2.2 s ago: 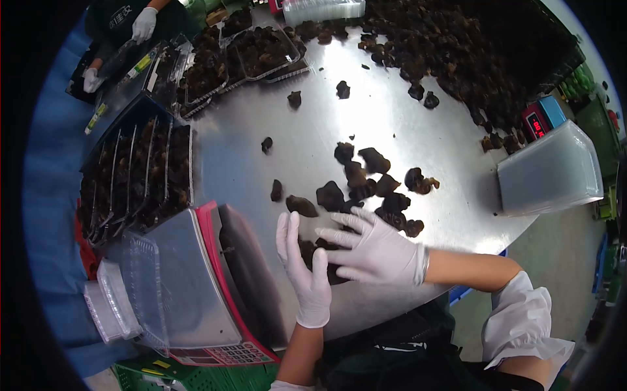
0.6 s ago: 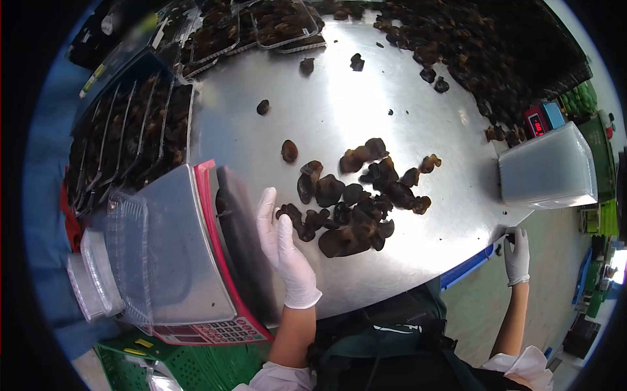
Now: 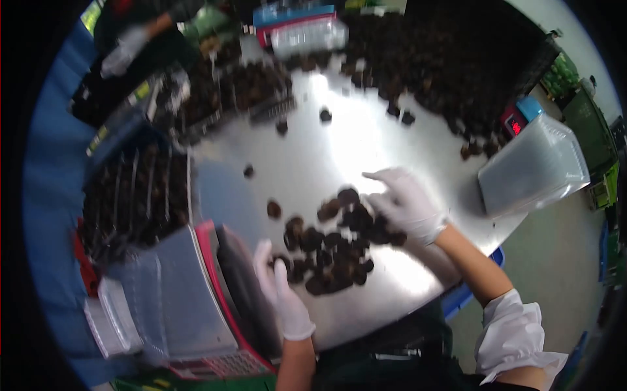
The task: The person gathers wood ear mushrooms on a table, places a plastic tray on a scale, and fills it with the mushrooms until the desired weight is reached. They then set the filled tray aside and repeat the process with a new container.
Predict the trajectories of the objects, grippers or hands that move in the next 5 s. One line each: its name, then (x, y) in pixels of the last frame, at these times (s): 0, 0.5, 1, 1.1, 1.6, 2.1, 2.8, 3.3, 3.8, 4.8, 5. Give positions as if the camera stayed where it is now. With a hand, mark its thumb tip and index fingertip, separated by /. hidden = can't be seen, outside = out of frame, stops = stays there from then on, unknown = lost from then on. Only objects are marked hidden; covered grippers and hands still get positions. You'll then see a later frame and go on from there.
dark wood ear mushroom piece: (325, 115) (325, 115) (325, 115) (325, 115) (325, 115) (325, 115) (311, 112) (293, 125) (318, 123) hidden hidden
brown wood ear mushroom piece: (282, 127) (282, 127) (282, 127) (282, 127) (282, 127) (282, 127) (282, 127) (265, 206) (298, 204) stops
left hand: (275, 263)/(267, 244) (284, 264)/(273, 245) (293, 264)/(282, 244) (298, 265)/(287, 245) (307, 263)/(292, 242) (304, 262)/(294, 241) (308, 258)/(294, 239) (267, 261)/(256, 243) (314, 258)/(295, 236) (304, 257)/(299, 244) (306, 258)/(304, 244)
right hand: (376, 199)/(369, 178) (484, 217)/(486, 212) (416, 216)/(427, 183) (378, 221)/(387, 185) (346, 230)/(345, 189) (340, 241)/(333, 206) (307, 116)/(308, 102) (259, 222)/(256, 218) (311, 132)/(310, 112) (470, 266)/(471, 255) (401, 243)/(398, 227)

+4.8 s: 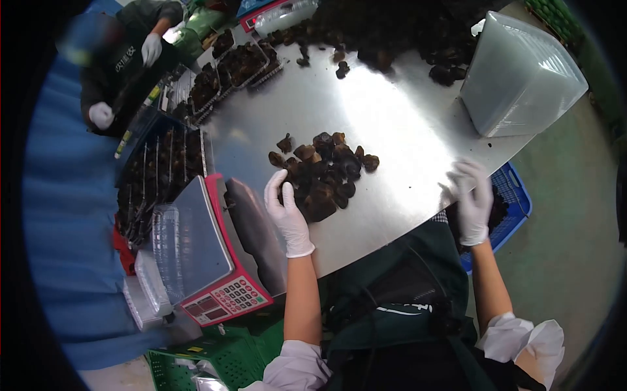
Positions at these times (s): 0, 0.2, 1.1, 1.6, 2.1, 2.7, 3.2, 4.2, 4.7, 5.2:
left hand: (286, 183)/(282, 172) (289, 184)/(287, 173) (290, 185)/(283, 173) (447, 283)/(470, 275) (494, 363)/(525, 344) (373, 314)/(390, 301) (288, 219)/(271, 203) (290, 206)/(282, 204) (279, 204)/(255, 192) (285, 204)/(258, 191)
right hand: (459, 182)/(456, 169) (366, 156)/(359, 140) (374, 115)/(365, 112) (547, 185)/(555, 172) (411, 110)/(413, 90) (397, 107)/(399, 104) (522, 177)/(524, 167) (413, 136)/(411, 115) (423, 128)/(429, 104) (424, 130)/(426, 111)

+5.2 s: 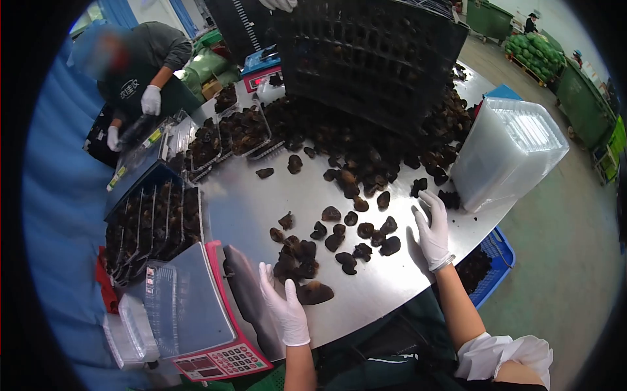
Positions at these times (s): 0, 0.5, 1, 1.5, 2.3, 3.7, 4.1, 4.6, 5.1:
right hand: (417, 213)/(420, 195) (414, 213)/(416, 198) (417, 213)/(420, 195) (416, 214)/(419, 197) (444, 212)/(444, 201) (429, 196)/(446, 170) (410, 204)/(411, 184) (331, 294)/(319, 277) (342, 273)/(340, 241)

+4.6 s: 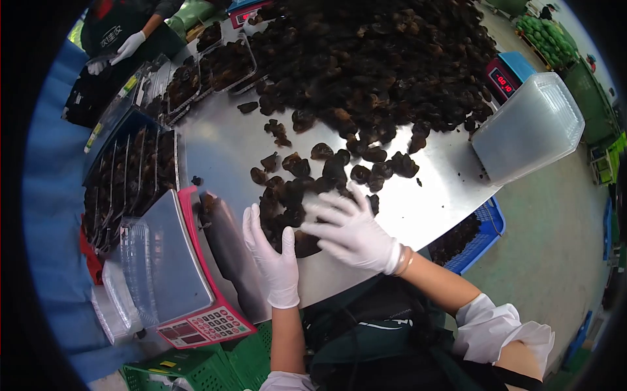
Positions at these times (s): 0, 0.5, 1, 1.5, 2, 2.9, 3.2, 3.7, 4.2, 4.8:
dark wood ear mushroom piece: hidden hidden hidden hidden hidden hidden hidden (402, 141) (400, 138) (529, 204)
left hand: (290, 227)/(254, 208) (289, 227)/(255, 207) (285, 228)/(257, 207) (234, 198)/(216, 189) (237, 210)/(223, 187) (307, 217)/(296, 201) (491, 257)/(502, 223) (308, 251)/(291, 232) (280, 240)/(252, 222) (282, 240)/(252, 221)
right hand: (321, 247)/(307, 227) (335, 222)/(333, 183) (430, 187)/(424, 174) (417, 190)/(411, 179) (416, 192)/(411, 180) (415, 194)/(412, 184) (415, 194)/(413, 187) (417, 194)/(414, 186) (395, 136)/(393, 115) (522, 207)/(537, 196)

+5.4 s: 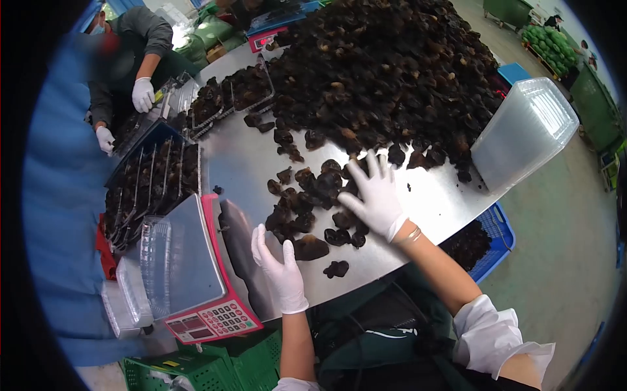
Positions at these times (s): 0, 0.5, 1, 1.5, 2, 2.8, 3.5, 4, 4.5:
small heap of wood ear mushrooms: (315, 210) (307, 219) (313, 225) stops
right hand: (341, 196)/(354, 162) (318, 229)/(313, 211) (350, 153)/(340, 147) (409, 124)/(393, 122) (391, 188)/(382, 184) (320, 167)/(305, 165) (314, 154)/(307, 147) (379, 165)/(372, 150) (480, 230)/(482, 216)

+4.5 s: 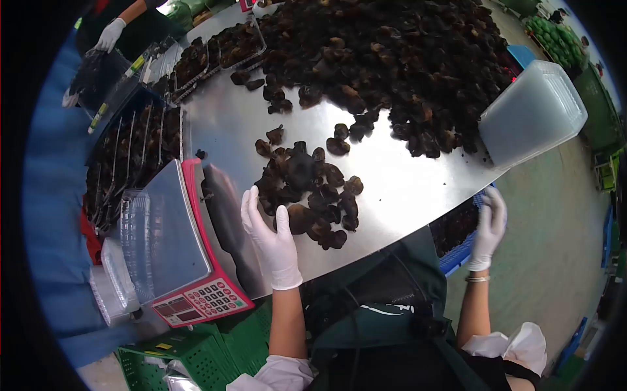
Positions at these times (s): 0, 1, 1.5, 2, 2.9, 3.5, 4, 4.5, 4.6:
small heap of wood ear mushrooms: (308, 192) (308, 192) (308, 192) (308, 192) (301, 188) (287, 193) (299, 190) stops
clump of wood ear mushrooms: (364, 124) (364, 124) (364, 124) (364, 124) (364, 124) (364, 124) (364, 136) (363, 153) (362, 161)
left hand: (282, 209)/(255, 189) (313, 236)/(309, 227) (321, 240)/(309, 232) (352, 249)/(330, 258) (337, 239)/(293, 205) (328, 240)/(273, 203) (328, 240)/(267, 202) (323, 238)/(269, 201) unknown
right hand: (485, 205)/(488, 191) (364, 195)/(360, 175) (365, 193)/(360, 175) (364, 195)/(359, 176) (337, 199)/(338, 161) (278, 183)/(269, 154) (342, 123)/(318, 101) (382, 147)/(340, 140) (381, 154)/(337, 148)

